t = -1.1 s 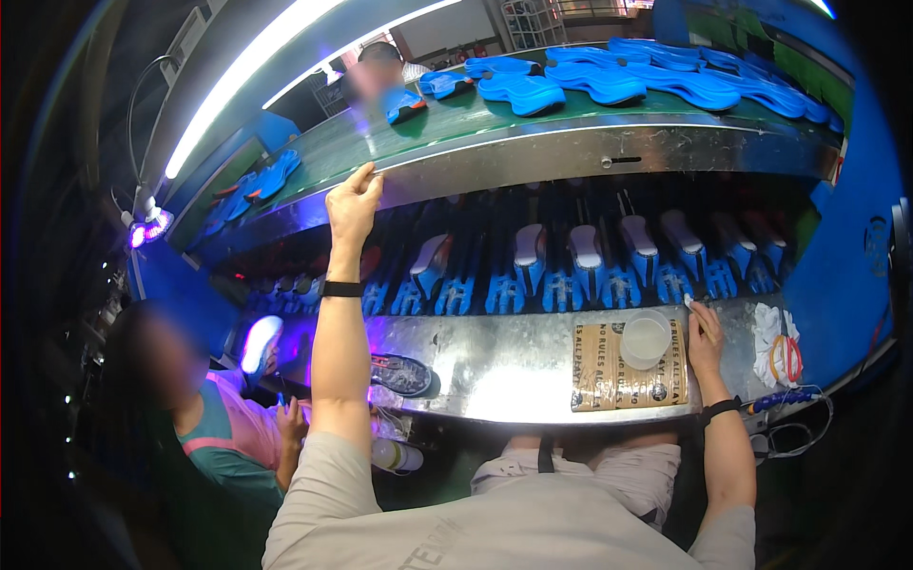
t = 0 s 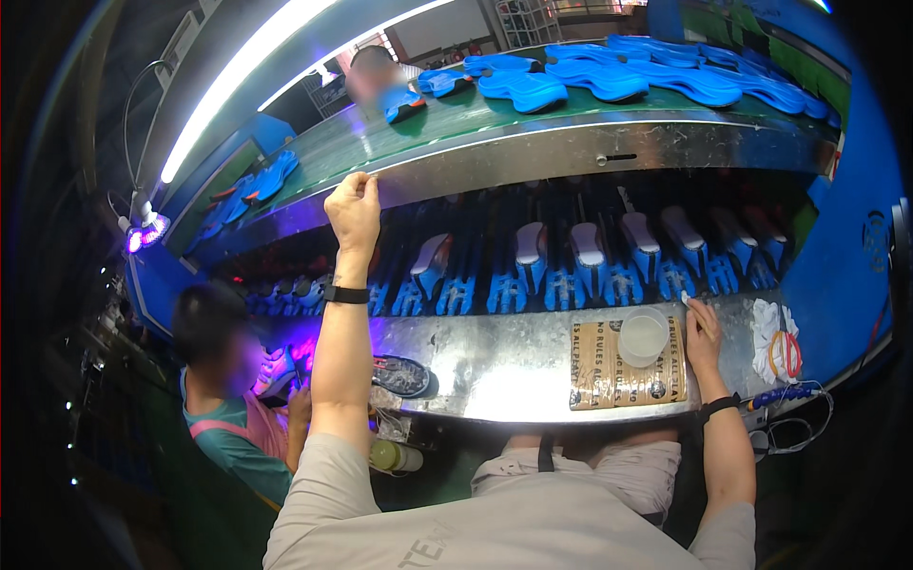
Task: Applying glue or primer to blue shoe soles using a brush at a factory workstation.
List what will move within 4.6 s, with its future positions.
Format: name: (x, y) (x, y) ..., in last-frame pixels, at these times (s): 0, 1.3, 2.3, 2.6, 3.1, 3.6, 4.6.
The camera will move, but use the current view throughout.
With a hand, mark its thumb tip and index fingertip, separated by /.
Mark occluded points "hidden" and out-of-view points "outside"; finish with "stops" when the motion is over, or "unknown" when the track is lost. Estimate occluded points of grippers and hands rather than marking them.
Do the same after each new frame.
blue shoe sole: (271, 177) (271, 177) (271, 177) (271, 177) (271, 177) (268, 174) (530, 417)
wooden-handled glue brush: (692, 308) (691, 306) (692, 308) (693, 306) (697, 309) (690, 309) (716, 318)
left hand: (372, 179)/(370, 181) (370, 180)/(364, 174) (506, 254)/(496, 269) (563, 329)/(562, 336) (329, 169)/(324, 165) (270, 192)/(266, 198) (498, 379)/(527, 369)

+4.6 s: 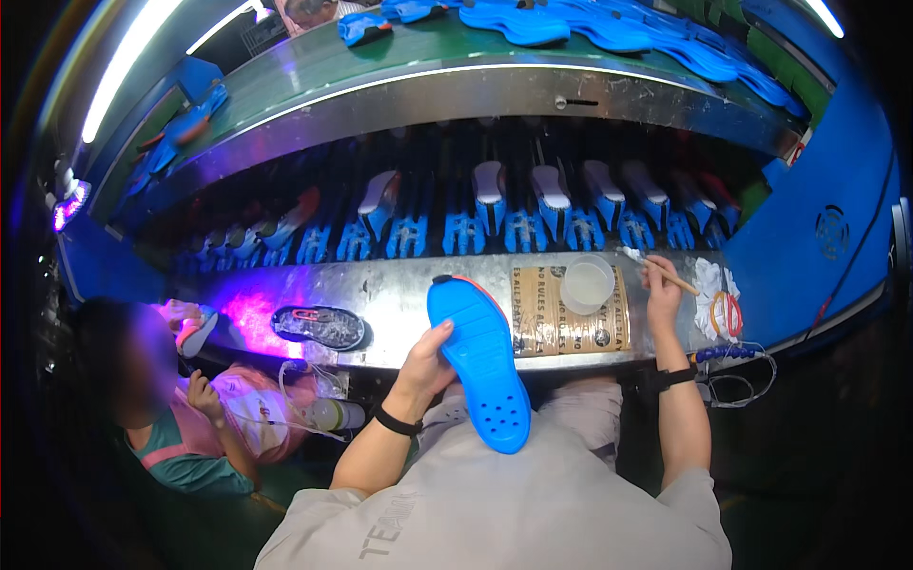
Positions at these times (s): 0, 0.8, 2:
blue shoe sole: (481, 362) (484, 338) (474, 328)
wooden-handled glue brush: (662, 271) (623, 288) (567, 324)
left hand: (446, 323)/(474, 311) (470, 347)/(488, 324) (460, 338)/(481, 316)
right hand: (649, 267)/(645, 259) (598, 286)/(595, 280) (547, 330)/(540, 321)

